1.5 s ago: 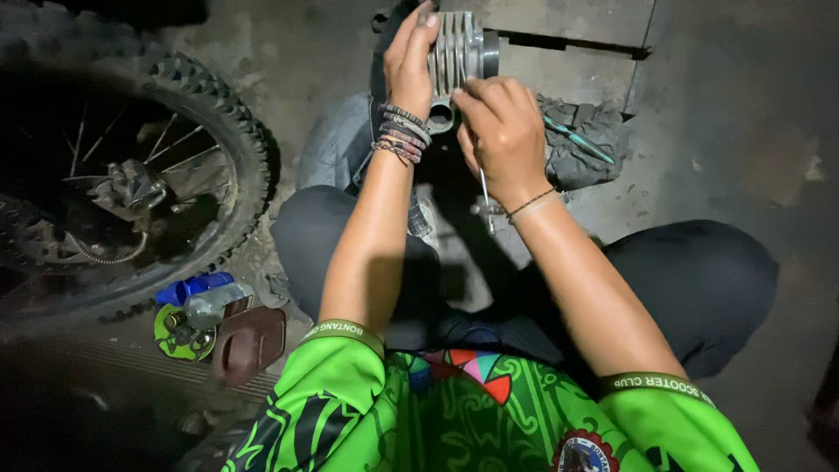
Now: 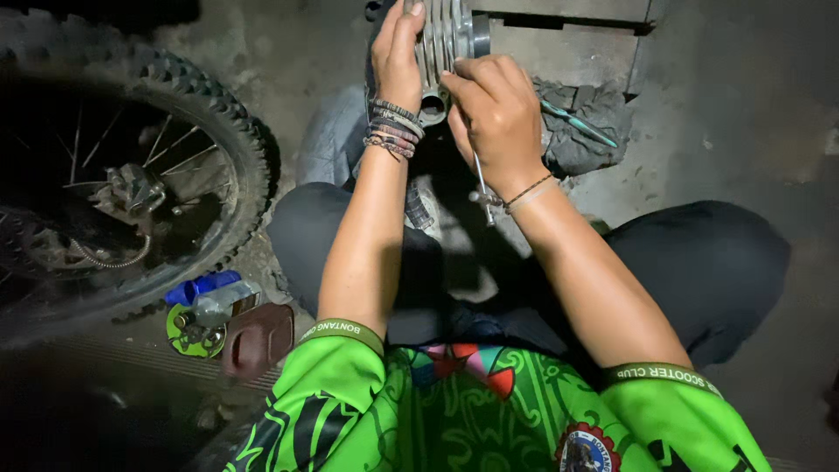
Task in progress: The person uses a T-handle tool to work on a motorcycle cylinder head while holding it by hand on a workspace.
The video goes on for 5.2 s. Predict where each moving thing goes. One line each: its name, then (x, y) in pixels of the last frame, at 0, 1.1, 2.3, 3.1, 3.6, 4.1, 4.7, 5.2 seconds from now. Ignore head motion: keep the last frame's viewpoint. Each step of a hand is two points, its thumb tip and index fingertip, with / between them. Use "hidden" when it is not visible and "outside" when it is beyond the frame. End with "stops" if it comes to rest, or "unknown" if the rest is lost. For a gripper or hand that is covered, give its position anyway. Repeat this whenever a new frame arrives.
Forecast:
left hand: (417, 14)/outside (416, 13)/(431, 4) (418, 12)/outside (423, 13)/outside (421, 13)/(428, 10) (425, 14)/outside (427, 13)/outside (424, 16)/outside

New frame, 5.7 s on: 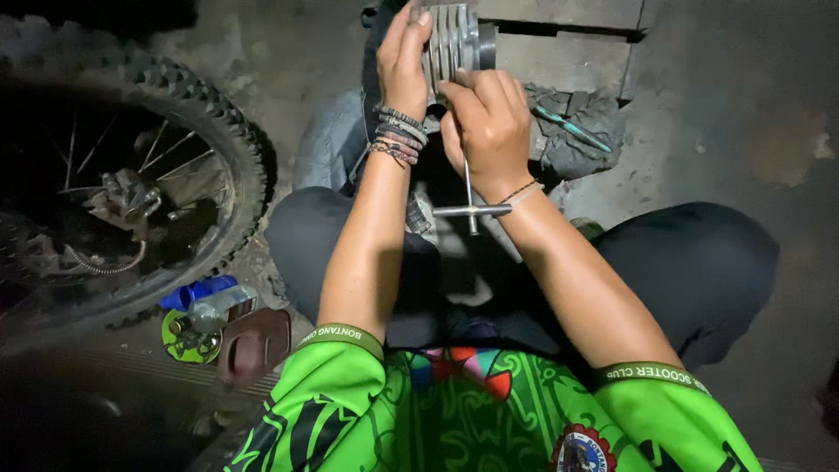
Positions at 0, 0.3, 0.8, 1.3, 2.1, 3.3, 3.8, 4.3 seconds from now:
left hand: (422, 20)/outside (420, 21)/outside (418, 23)/outside (420, 20)/(432, 11) (421, 20)/(435, 15) (419, 22)/outside (423, 19)/outside (421, 21)/outside

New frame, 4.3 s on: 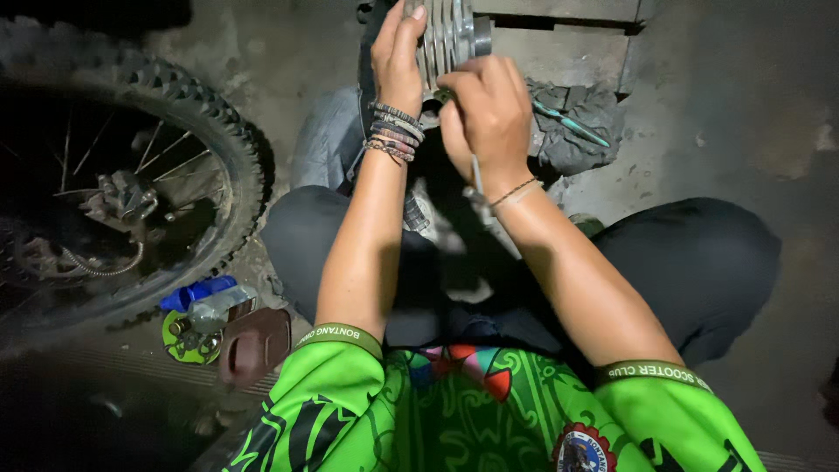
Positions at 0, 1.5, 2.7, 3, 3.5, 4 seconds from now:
metal T-handle wrench: (473, 157) (465, 165) (457, 163) (460, 164) stops
left hand: (417, 16)/outside (420, 19)/(429, 10) (416, 17)/(429, 35) (418, 19)/(425, 39) (415, 21)/(426, 36) (414, 21)/(429, 27)

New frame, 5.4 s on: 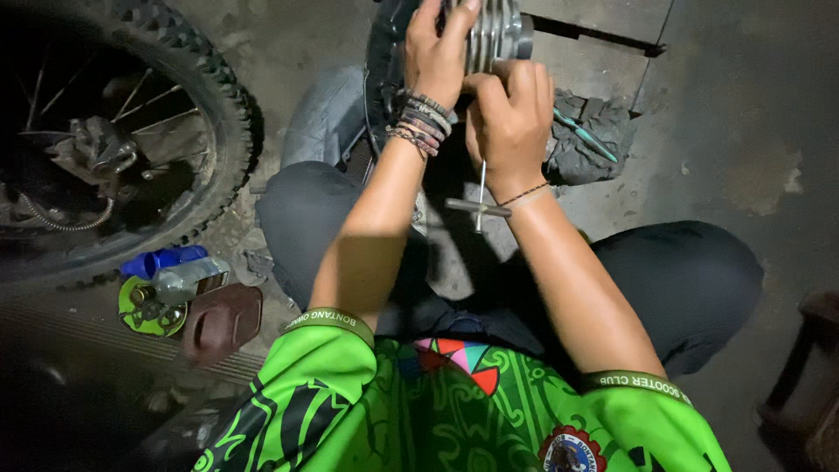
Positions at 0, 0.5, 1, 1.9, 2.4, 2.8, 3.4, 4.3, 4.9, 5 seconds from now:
metal T-handle wrench: (484, 163) (496, 160) (499, 160) (501, 168) (503, 164) (490, 169) (510, 168) stops
left hand: (468, 7)/(464, 4) (454, 3)/(464, 16) (467, 10)/(463, 15) (460, 10)/outside (468, 12)/(464, 16) (472, 13)/(466, 10) (480, 10)/(471, 3) stops
right hand: (487, 88)/(473, 83) (493, 94)/(479, 88) (499, 94)/(490, 84) (494, 108)/(482, 100) (493, 99)/(486, 90) (489, 99)/(485, 98) (504, 103)/(493, 100) stops

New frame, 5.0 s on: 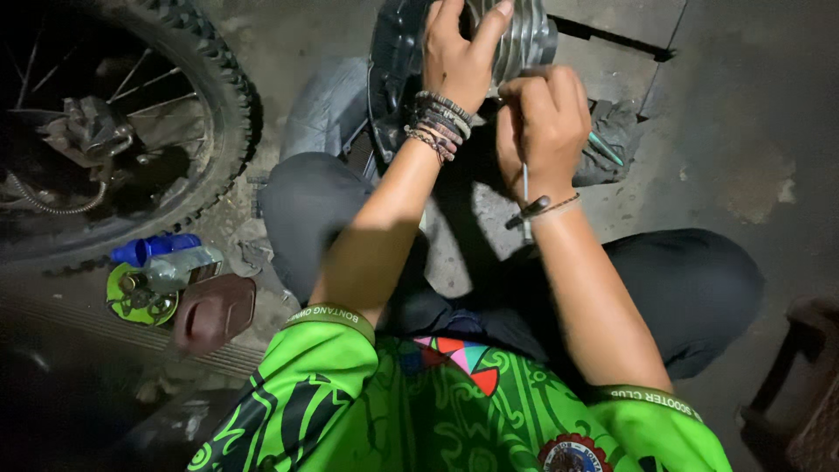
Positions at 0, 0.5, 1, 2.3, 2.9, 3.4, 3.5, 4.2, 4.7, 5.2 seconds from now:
finned metal motorcycle cylinder: (513, 41) (509, 40) (506, 40) (489, 43) (484, 42) (480, 46) (483, 46) (480, 47) (479, 48) (488, 44)
metal T-handle wrench: (524, 167) (526, 166) (517, 166) (517, 171) (496, 169) (482, 171) (481, 171) (490, 178) (489, 185) (502, 183)
left hand: (500, 10)/outside (492, 5)/(481, 14) (492, 6)/(479, 1) (470, 10)/outside (465, 9)/outside (461, 14)/outside (465, 12)/outside (460, 12)/outside (456, 12)/outside (469, 4)/(469, 11)
right hand: (519, 97)/(513, 97) (518, 100)/(510, 96) (500, 96)/(505, 95) (503, 102)/(494, 97) (495, 112)/(487, 102) (486, 109)/(483, 99) (490, 112)/(485, 104) (488, 115)/(485, 111) (492, 137)/(485, 131) (497, 122)/(487, 119)

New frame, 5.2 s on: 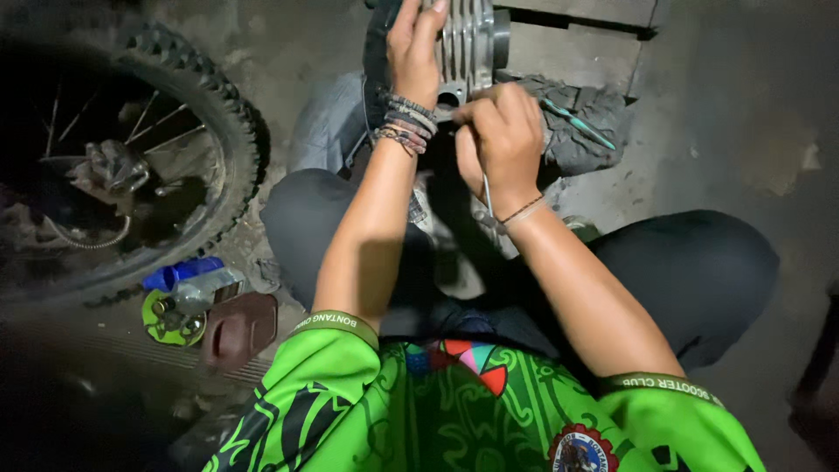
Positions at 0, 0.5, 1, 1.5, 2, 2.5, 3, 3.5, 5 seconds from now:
finned metal motorcycle cylinder: (463, 45) (483, 42) (480, 42) (480, 39) (473, 41) (473, 45) (467, 44) (460, 47) (458, 44)
metal T-handle wrench: (485, 178) (514, 177) (508, 165) (538, 152) (523, 160) (520, 160) (507, 169) (476, 176) (550, 152)
left hand: (439, 8)/(441, 15) (466, 7)/outside outside/(450, 21) outside/(457, 12) (441, 2)/(446, 13) (442, 7)/(448, 11) (443, 6)/(448, 9) (432, 11)/outside (420, 43)/(410, 8)
right hand: (473, 120)/(463, 117) (490, 127)/(483, 129) (490, 118)/(482, 110) (509, 110)/(493, 114) (492, 113)/(478, 116) (493, 114)/(479, 114) (479, 122)/(472, 121) (470, 131)/(462, 121) (518, 97)/(503, 84)

